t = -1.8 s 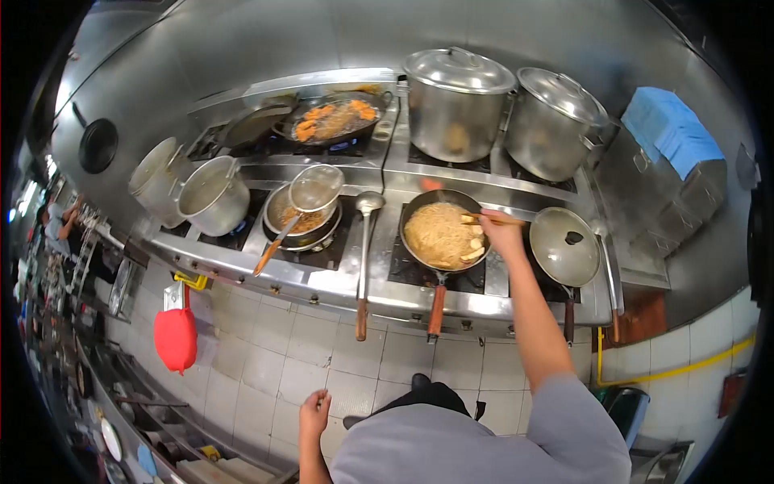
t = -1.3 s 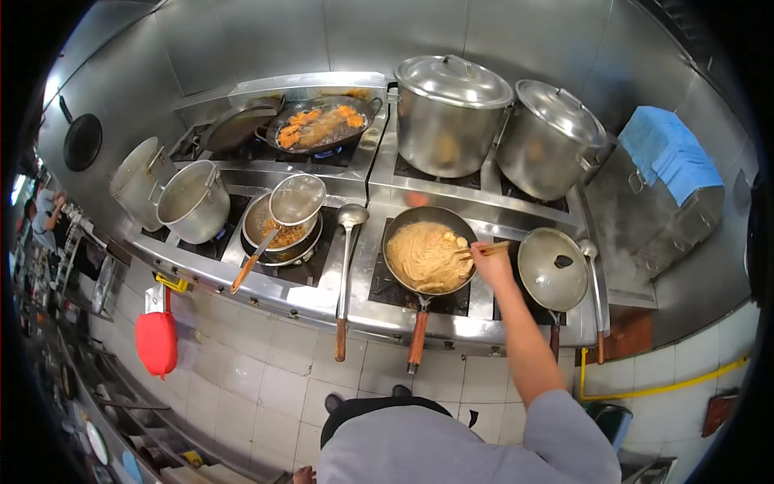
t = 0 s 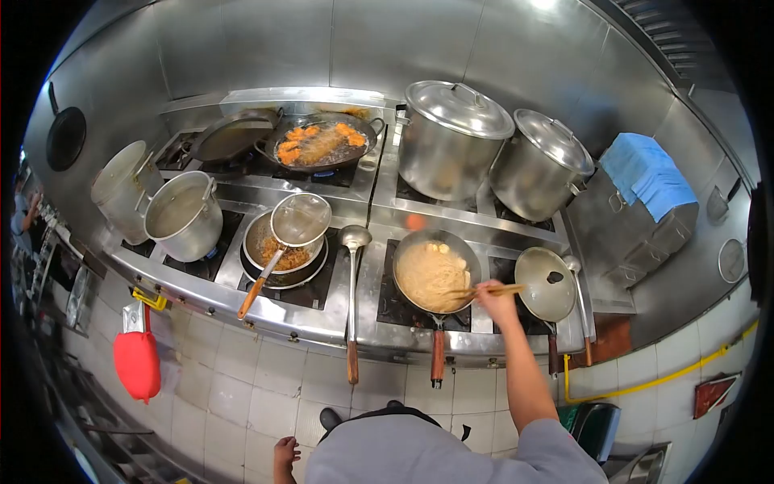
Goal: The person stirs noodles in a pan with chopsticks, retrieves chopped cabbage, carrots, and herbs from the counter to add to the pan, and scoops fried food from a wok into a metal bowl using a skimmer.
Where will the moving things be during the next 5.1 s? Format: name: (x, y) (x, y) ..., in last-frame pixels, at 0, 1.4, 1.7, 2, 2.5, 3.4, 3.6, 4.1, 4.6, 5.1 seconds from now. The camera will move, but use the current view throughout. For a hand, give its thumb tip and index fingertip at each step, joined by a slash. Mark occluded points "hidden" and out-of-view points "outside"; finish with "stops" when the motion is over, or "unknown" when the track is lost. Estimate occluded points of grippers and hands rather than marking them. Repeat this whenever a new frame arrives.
pair of wooden chopsticks: (490, 292) (463, 261) (457, 254) (463, 269) (490, 283) (468, 282) (494, 272) (450, 262) (493, 273) (459, 272)
left hand: (294, 437)/(294, 436) (293, 442)/(293, 443) (294, 444)/(294, 444) (301, 452)/(301, 452) (297, 443)/(297, 443) (298, 454)/(297, 454) (296, 452)/(296, 451) stops
right hand: (476, 286)/(475, 288) (458, 254)/(461, 258) (450, 249)/(452, 249) (458, 261)/(461, 263) (473, 279)/(475, 282) (463, 272)/(465, 275) (481, 270)/(482, 272) (450, 252)/(451, 255) (482, 271)/(483, 274) (454, 263)/(454, 267)

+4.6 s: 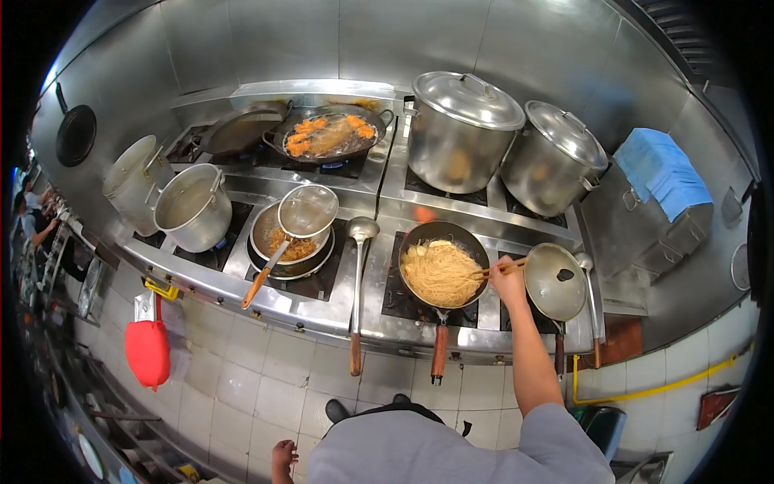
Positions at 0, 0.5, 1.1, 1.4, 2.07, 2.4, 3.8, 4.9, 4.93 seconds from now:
pair of wooden chopsticks: (499, 269) (464, 266) (472, 258) (497, 284) (466, 249) (482, 256) (490, 284) (473, 255) (482, 251)
right hand: (489, 265)/(489, 269) (459, 257)/(460, 261) (466, 251)/(469, 253) (487, 276)/(488, 281) (457, 240)/(459, 243) (475, 247)/(478, 249) (482, 275)/(483, 277) (463, 248)/(465, 251) (469, 246)/(471, 248)

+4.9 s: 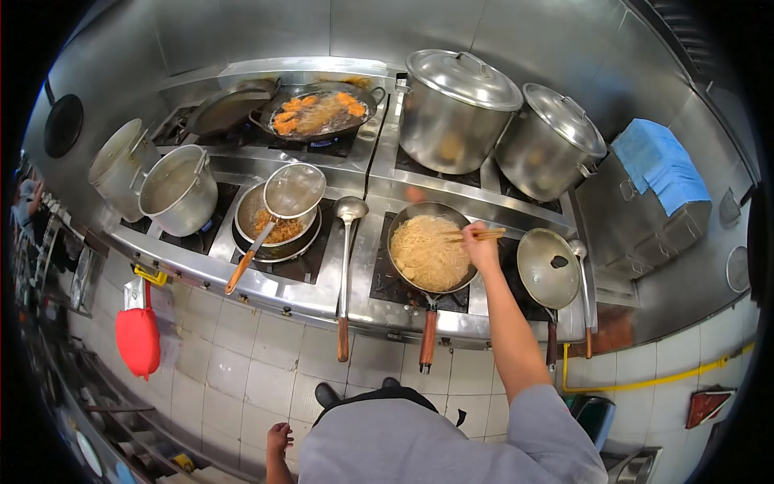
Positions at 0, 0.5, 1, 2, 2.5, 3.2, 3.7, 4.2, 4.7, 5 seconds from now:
pair of wooden chopsticks: (475, 235) (488, 240) (516, 234) outside hidden hidden hidden hidden hidden hidden
left hand: (287, 423)/(288, 422) (285, 423)/(286, 423) (304, 445)/(304, 444) outside outside outside outside outside outside outside
right hand: (461, 229)/(463, 231) (472, 242)/(474, 245) (507, 228)/(506, 228) outside unknown

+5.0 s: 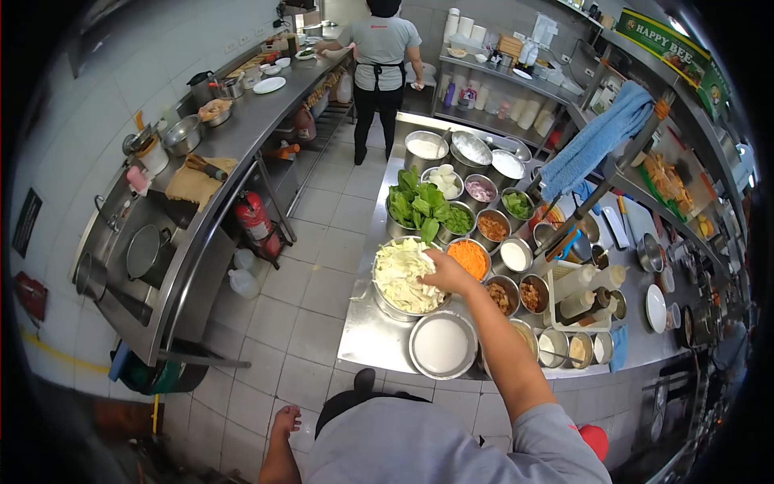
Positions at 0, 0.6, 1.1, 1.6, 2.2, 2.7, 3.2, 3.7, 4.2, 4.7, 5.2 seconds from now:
handful of chopped cabbage: (423, 266) (440, 228) (462, 267) outside hidden outside outside hidden hidden hidden hidden
left hand: (296, 404)/(298, 407) (305, 406)/(306, 407) (295, 362)/(296, 362) (319, 371)/(321, 371) (331, 449)/(333, 446) (329, 467)/(331, 462) (328, 465)/(330, 461) (325, 434)/(326, 430) (335, 369)/(335, 368) (289, 344)/(289, 344) (254, 383)/(255, 381)
right hand: (420, 277)/(419, 253) (442, 235)/(443, 219) (465, 256)/(471, 242) outside unknown

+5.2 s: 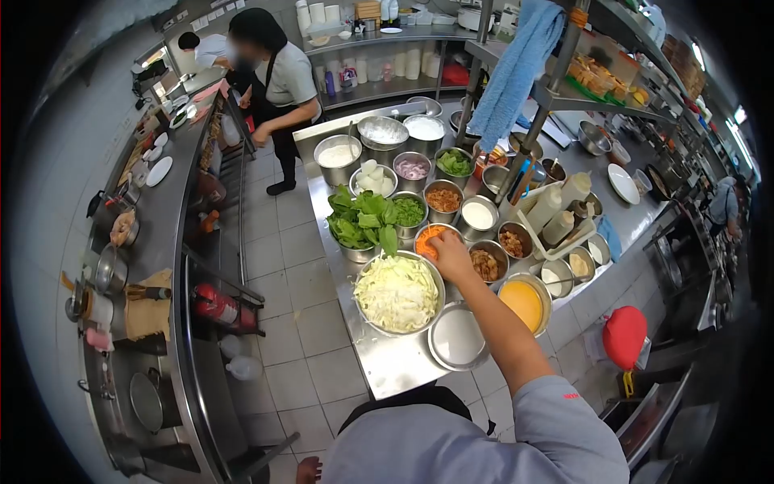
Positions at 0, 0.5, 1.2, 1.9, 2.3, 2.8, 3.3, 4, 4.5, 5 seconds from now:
handful of shredded carrots: hidden (433, 244) (456, 225) (571, 475) hidden outside stops
left hand: (319, 459)/(318, 455) (316, 441)/(317, 441) (299, 423)/(300, 424) (365, 418)/(365, 417) (413, 459)/(412, 457) (428, 475)/(425, 471) (421, 476)/(418, 471) (389, 430)/(386, 427) (352, 397)/(351, 395) (325, 462)/(326, 462)
right hand: (426, 253)/(430, 238) (431, 247)/(434, 236) (462, 210)/(461, 206) (592, 476)/(592, 464) unknown

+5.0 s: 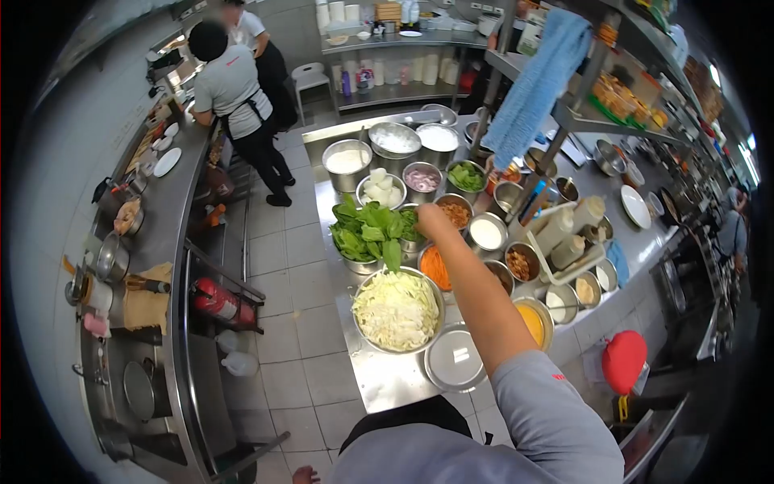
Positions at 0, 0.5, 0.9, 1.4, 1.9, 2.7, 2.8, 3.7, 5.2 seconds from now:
pinch of chopped green herbs: hidden hidden (417, 214) (501, 305) outside hidden hidden hidden hidden
left hand: (312, 466)/(313, 467) outside/(335, 483) (316, 449)/(315, 448) (331, 413)/(331, 410) (389, 420)/(388, 415) (386, 440)/(384, 433) (375, 435)/(374, 428) (316, 431)/(317, 432) (433, 434)/(432, 430)
right hand: (416, 224)/(417, 213) (418, 223)/(415, 218) (422, 212)/(419, 212) (511, 308)/(507, 299) outside unknown

